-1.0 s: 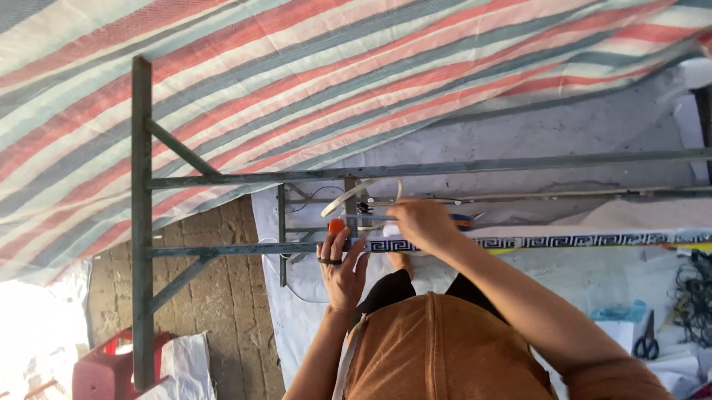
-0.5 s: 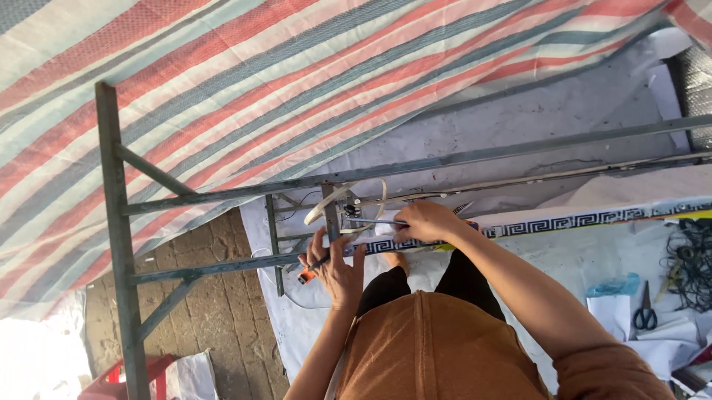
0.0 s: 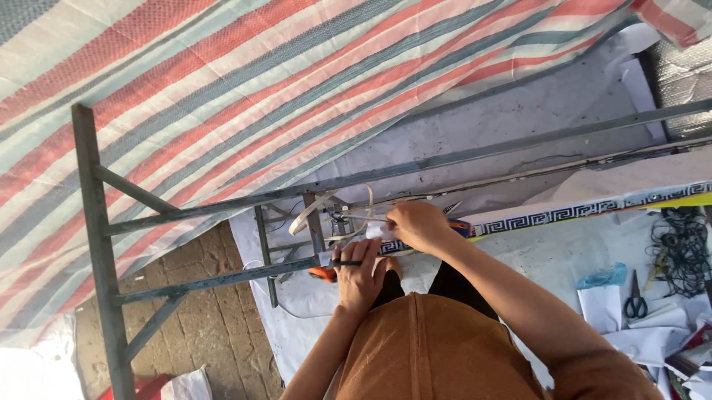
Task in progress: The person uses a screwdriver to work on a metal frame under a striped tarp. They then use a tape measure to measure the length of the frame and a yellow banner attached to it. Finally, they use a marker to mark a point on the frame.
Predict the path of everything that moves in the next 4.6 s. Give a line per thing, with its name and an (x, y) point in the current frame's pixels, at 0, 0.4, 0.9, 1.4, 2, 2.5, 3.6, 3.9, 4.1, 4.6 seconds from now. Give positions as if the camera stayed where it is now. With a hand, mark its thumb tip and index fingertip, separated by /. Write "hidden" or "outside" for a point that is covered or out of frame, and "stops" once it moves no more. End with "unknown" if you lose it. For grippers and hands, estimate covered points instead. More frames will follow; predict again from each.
screwdriver with blue and orange handle: (405, 222) (418, 240) (412, 242) (411, 243) (422, 242) (431, 236) (434, 243) (432, 236) (461, 231) (534, 208)
black marker: (345, 263) (346, 260) (344, 260) (343, 259) (344, 257) (344, 258) (345, 260) (350, 256) (358, 253) (368, 250)
left hand: (390, 257)/(379, 239) (389, 253)/(379, 239) (388, 252)/(379, 241) (387, 252)/(377, 240) (387, 252)/(377, 239) (388, 252)/(378, 238) (389, 254)/(380, 241) (391, 251)/(384, 238) (398, 249)/(390, 235) (408, 250)/(399, 232)
right hand: (389, 234)/(399, 231) (402, 248)/(408, 241) (395, 242)/(406, 241) (397, 242)/(400, 241) (406, 249)/(406, 238) (414, 233)/(417, 231) (409, 249)/(415, 234) (416, 234)/(422, 230) (442, 223)/(448, 221) (518, 210)/(522, 209)

